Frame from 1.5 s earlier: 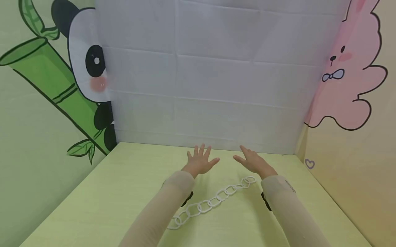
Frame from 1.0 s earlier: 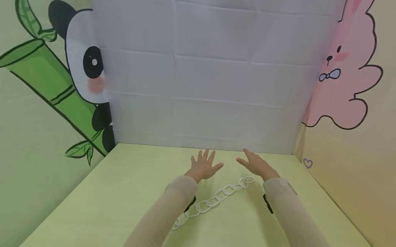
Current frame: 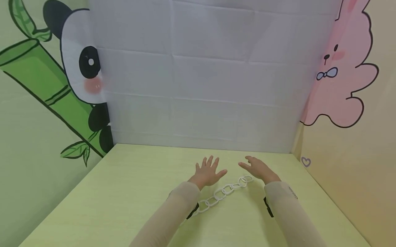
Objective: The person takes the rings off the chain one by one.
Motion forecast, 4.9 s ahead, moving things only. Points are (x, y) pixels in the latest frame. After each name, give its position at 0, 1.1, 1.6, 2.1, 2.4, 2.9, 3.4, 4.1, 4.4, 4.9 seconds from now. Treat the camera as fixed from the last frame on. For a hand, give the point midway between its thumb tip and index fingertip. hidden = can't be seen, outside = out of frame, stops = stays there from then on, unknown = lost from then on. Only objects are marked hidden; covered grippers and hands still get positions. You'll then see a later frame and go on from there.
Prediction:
right hand: (237, 160) (241, 164) (241, 165) (241, 167) (241, 168) (240, 169) (241, 171) (242, 173) (242, 174) (245, 176)

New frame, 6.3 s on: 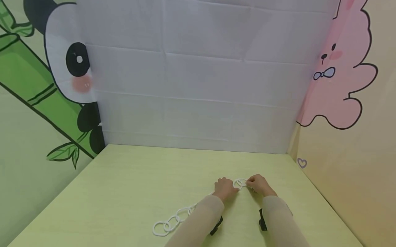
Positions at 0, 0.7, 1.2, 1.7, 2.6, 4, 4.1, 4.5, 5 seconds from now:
white plastic ring chain: (183, 214) (184, 214) (181, 214) (179, 215) (214, 200) (212, 201) stops
white plastic ring: (243, 183) (246, 188) (245, 189) (245, 185) (240, 174) (238, 178) (238, 178) (237, 179) (234, 180)
left hand: (229, 189) (228, 190) (227, 187) (227, 185) (223, 179) stops
right hand: (240, 183) (241, 186) (241, 187) (242, 182) (236, 171) (229, 172) stops

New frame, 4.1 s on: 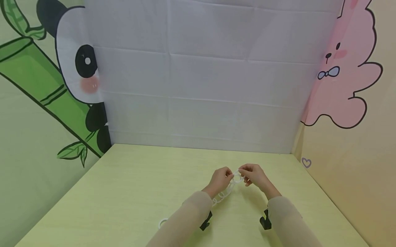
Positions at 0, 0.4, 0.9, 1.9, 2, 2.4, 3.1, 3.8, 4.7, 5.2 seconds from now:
white plastic ring: (243, 176) (242, 177) (239, 178) (240, 178) (240, 178) (242, 179) (243, 177) (247, 174) (255, 174) (257, 179)
right hand: (233, 170) (233, 171) (231, 171) (232, 173) (232, 173) (234, 174) (238, 172) (244, 169) (252, 169) (255, 173)

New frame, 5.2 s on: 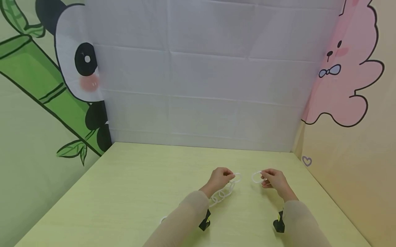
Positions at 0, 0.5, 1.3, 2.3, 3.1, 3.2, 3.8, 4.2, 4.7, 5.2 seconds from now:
white plastic ring: (257, 178) (259, 181) (260, 186) (261, 190) stops
right hand: (255, 172) (256, 176) (256, 181) (258, 187) (259, 188) (259, 188) (261, 183) (258, 175) (250, 169) (244, 165)

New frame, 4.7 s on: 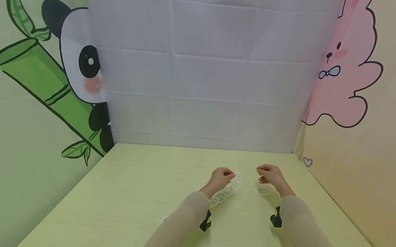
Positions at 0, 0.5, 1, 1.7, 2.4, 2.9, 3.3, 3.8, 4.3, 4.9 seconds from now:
right hand: (251, 169) (245, 165) (240, 165) (234, 168) (233, 170) (234, 169) (235, 168) (237, 168) (238, 169) (235, 172)

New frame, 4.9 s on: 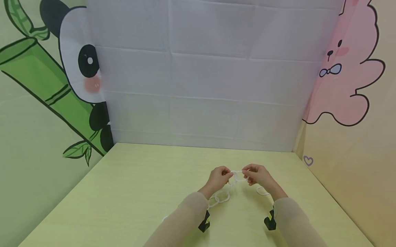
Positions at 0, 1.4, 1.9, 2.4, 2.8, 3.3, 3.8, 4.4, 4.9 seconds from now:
white plastic ring: (240, 176) (236, 181) (237, 181) (237, 181) (238, 181) (237, 181) (240, 181) (250, 180) (257, 184)
right hand: (236, 171) (232, 177) (232, 177) (233, 178) (233, 178) (234, 177) (237, 176) (246, 176) (254, 179)

